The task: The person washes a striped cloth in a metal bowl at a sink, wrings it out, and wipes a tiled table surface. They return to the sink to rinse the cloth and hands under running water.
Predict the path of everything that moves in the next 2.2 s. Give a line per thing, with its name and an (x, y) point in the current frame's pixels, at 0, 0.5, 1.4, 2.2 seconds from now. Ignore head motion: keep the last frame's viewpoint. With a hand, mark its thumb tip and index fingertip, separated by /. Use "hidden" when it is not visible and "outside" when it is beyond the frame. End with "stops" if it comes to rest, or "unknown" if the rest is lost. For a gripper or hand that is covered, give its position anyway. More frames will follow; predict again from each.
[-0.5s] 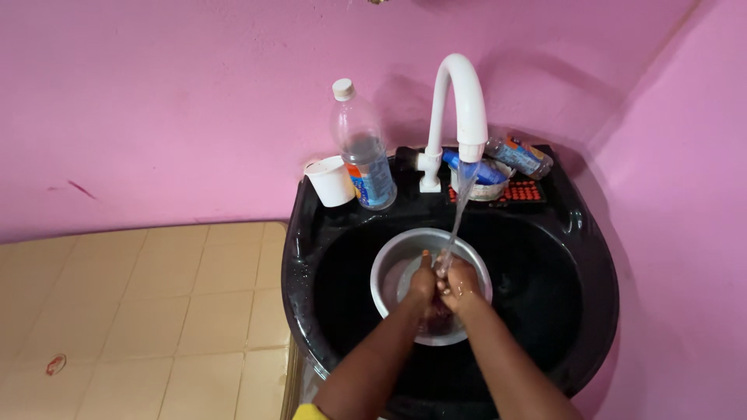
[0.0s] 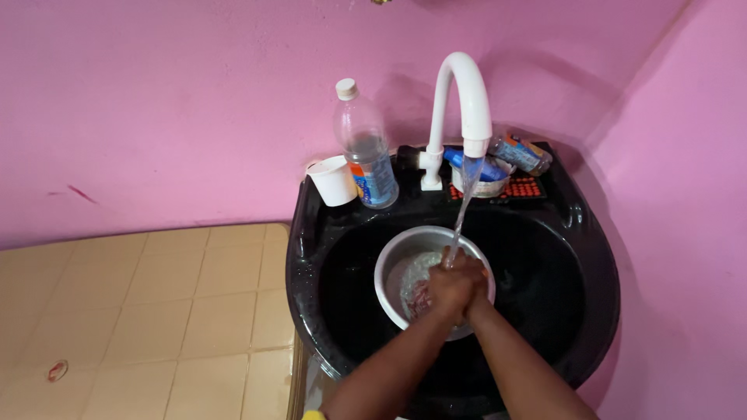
dark red striped cloth: (421, 300) (425, 303) (432, 310) (436, 317)
left hand: (478, 267)/(447, 264) (438, 249)/(446, 253) (431, 252)/(418, 258) (455, 300)/(451, 286)
right hand: (448, 262)/(446, 264) (436, 256)/(438, 252) (435, 266)/(427, 272) (413, 267)/(413, 268)

